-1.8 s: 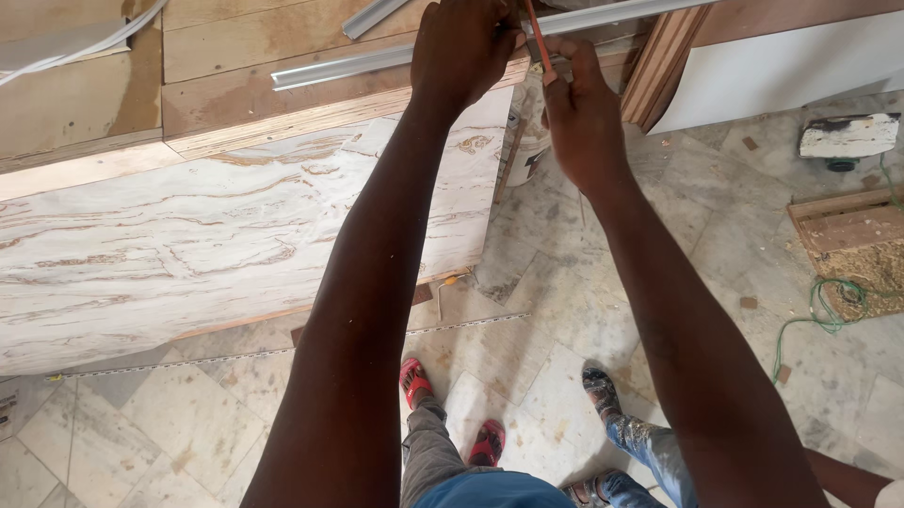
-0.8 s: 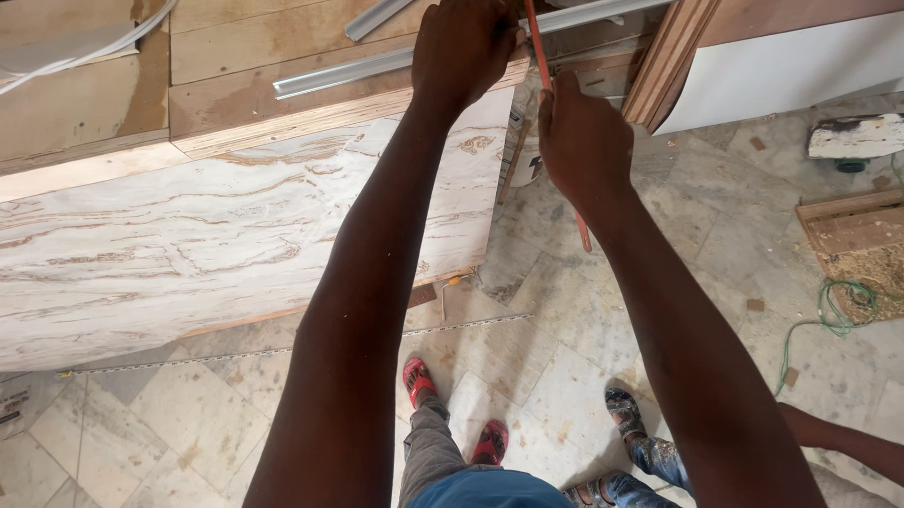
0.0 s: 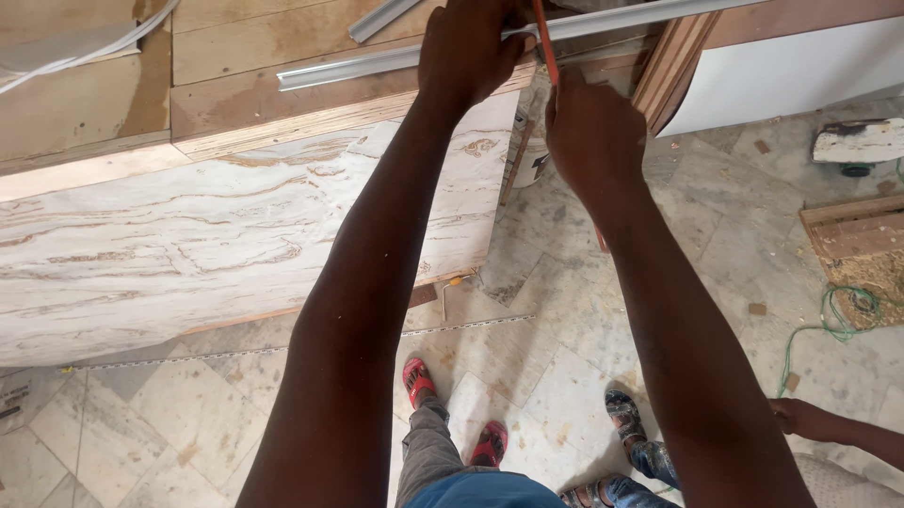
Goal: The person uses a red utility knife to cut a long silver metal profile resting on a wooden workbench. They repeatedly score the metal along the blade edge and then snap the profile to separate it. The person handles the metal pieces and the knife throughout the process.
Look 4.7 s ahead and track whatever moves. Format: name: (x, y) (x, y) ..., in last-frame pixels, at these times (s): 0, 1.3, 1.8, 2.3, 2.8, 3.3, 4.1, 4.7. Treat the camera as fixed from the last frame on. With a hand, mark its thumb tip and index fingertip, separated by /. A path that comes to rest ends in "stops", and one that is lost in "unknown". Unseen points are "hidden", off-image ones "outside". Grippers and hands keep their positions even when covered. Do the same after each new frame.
long silver metal profile: (593, 23) (562, 26) (570, 23) (569, 23) (578, 18) (575, 20) (579, 25) (588, 25)
red hacksaw blade: (557, 82) (555, 95) (550, 109) (564, 107) (558, 103) (557, 108) (560, 111) (570, 96)
left hand: (526, 39)/(516, 27) (517, 27)/(510, 25) (524, 32)/(512, 27) (522, 32)/(514, 19) (526, 32)/(521, 17) (524, 12)/(518, 12) (521, 24)/(522, 17) (534, 22)/(528, 21)
right hand: (554, 95)/(572, 93) (559, 126)/(578, 113) (548, 130)/(563, 123) (563, 125)/(581, 133) (556, 124)/(573, 128) (550, 129)/(569, 138) (556, 130)/(568, 137) (566, 114)/(576, 121)

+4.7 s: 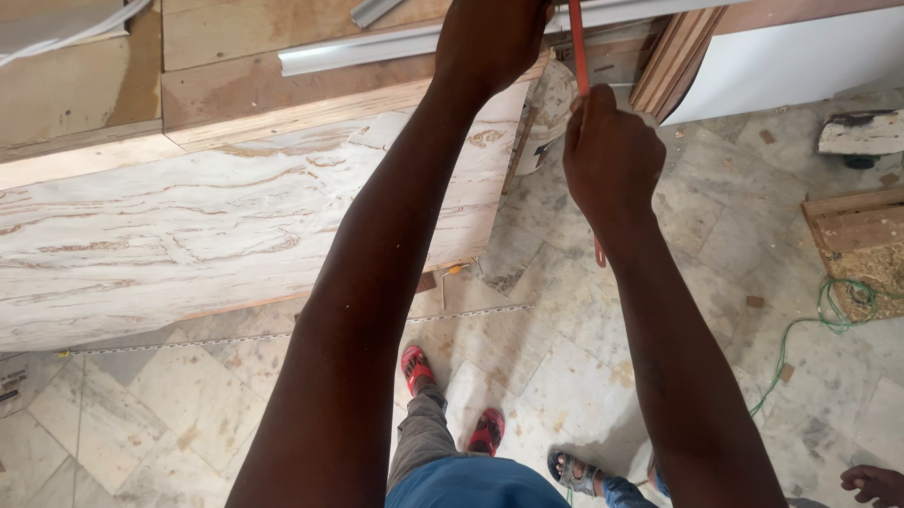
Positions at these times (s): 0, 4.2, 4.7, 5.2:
red hacksaw blade: (583, 87) (566, 105) (565, 113) (566, 143)
right hand: (578, 106)/(588, 113) (559, 121)/(572, 132) (554, 122)/(567, 131) (557, 165)/(568, 171)

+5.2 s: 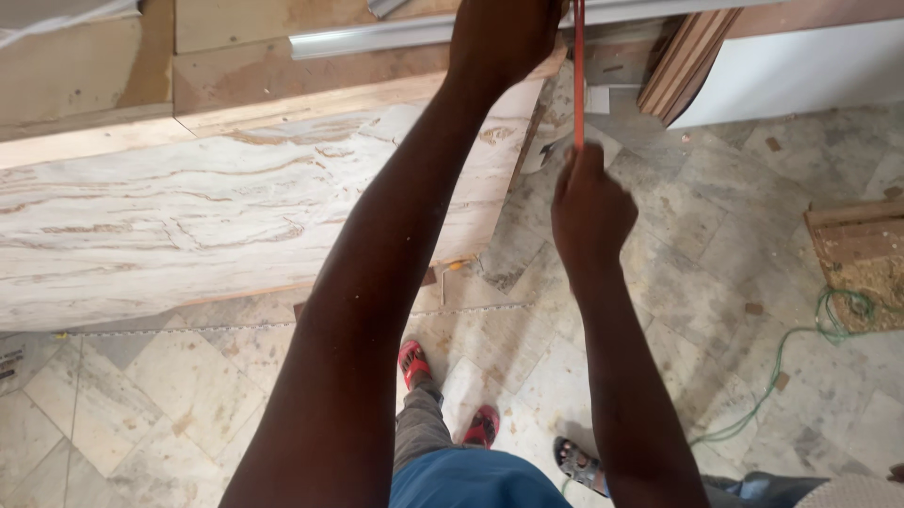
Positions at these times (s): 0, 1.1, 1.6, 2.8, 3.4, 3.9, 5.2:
long silver metal profile: hidden outside outside (642, 1) (636, 10) outside (635, 12)
red hacksaw blade: (579, 135) (606, 131) (598, 66) (576, 80) (572, 51) (568, 51) (572, 56)
right hand: (569, 158)/(580, 164) (596, 147)/(627, 91) (592, 89)/(613, 24) (585, 92)/(578, 107) (576, 67)/(568, 82) (574, 69)/(568, 82) (568, 87)/(583, 88)

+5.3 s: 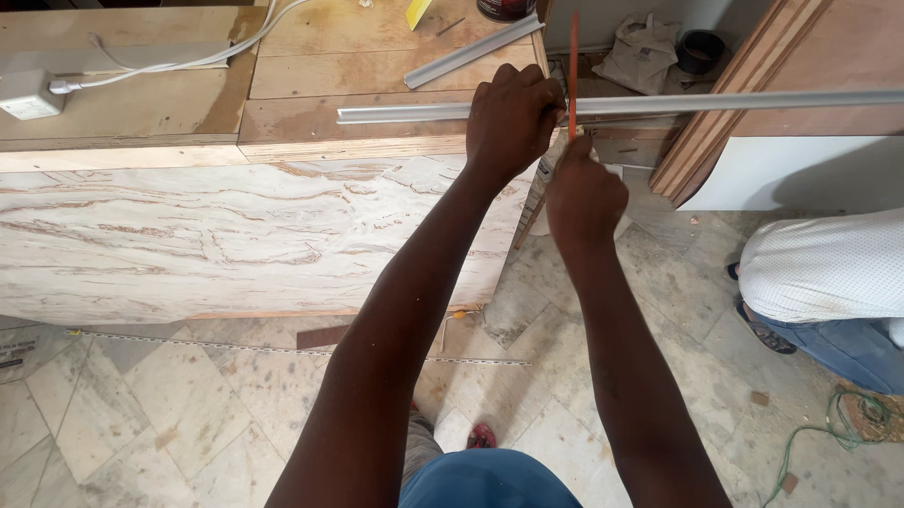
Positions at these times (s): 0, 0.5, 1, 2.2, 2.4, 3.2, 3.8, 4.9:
long silver metal profile: (621, 104) (624, 83) (649, 91) (656, 100) (634, 115) (648, 102) (642, 111) (642, 85)
red hacksaw blade: (572, 131) (576, 112) (577, 121) (591, 156) (603, 154) (588, 156) (592, 135) (593, 115)
left hand: (562, 109)/(553, 106) (555, 97)/(557, 92) (558, 96)/(557, 92) (561, 93)/(576, 67) (564, 94)/(575, 72) (555, 98)/(554, 92) (563, 104)/(559, 91) (570, 93)/(568, 75)
right hand: (567, 151)/(581, 155) (574, 130)/(585, 136) (568, 140)/(581, 140) (589, 171)/(598, 178) (596, 173)/(604, 182) (587, 176)/(605, 136) (588, 159)/(605, 110) (589, 145)/(607, 93)

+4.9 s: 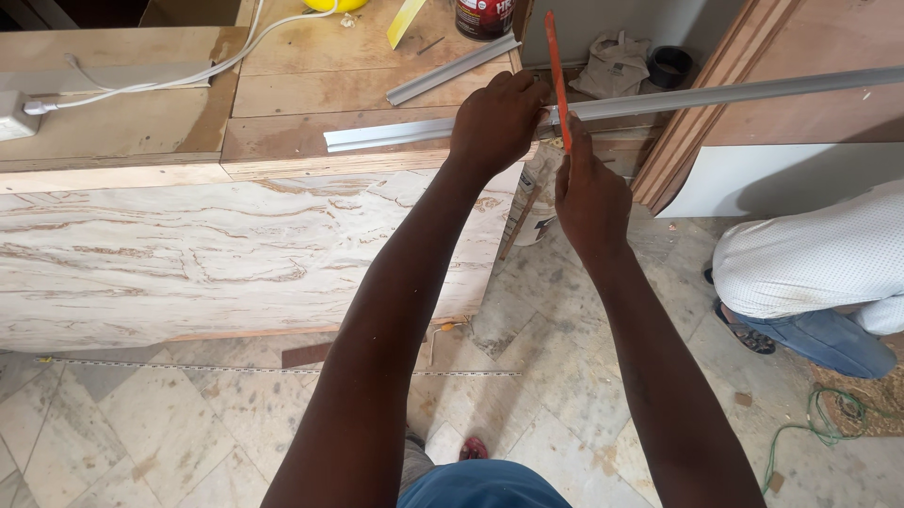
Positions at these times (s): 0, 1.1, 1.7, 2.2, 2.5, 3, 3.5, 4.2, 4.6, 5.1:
long silver metal profile: (610, 107) (599, 113) (596, 119) (591, 111) (590, 101) (597, 111) (596, 116) (603, 107) stops
red hacksaw blade: (566, 135) (556, 154) (551, 141) (544, 156) (543, 218) (555, 165) (546, 130) (553, 182) (558, 179) (551, 180)
left hand: (544, 115)/(541, 98) (538, 113)/(538, 103) stops
right hand: (564, 163)/(579, 114) (555, 196)/(567, 156) (549, 187)/(562, 143) (539, 194)/(550, 160) (545, 255)/(556, 222) (555, 209)/(566, 172) (543, 170)/(554, 130) (548, 227)/(560, 194) (555, 222)/(569, 186) (549, 229)/(563, 188)

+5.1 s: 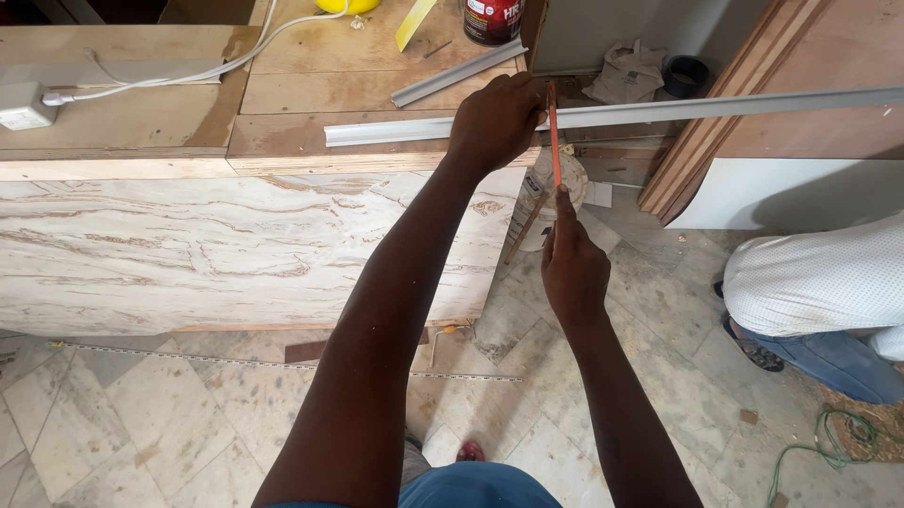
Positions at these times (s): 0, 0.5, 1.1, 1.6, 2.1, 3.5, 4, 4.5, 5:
red hacksaw blade: (557, 181) (552, 182) (551, 171) (556, 176) (574, 162) (575, 200) (562, 180) (555, 172) (571, 194)
right hand: (553, 230)/(568, 189) (546, 228)/(560, 189) (544, 195)/(560, 169) (551, 204)/(567, 185) (569, 185)/(583, 172) (571, 221)/(582, 214) (556, 198)/(570, 197) (549, 187)/(561, 185) (561, 216)/(574, 210)

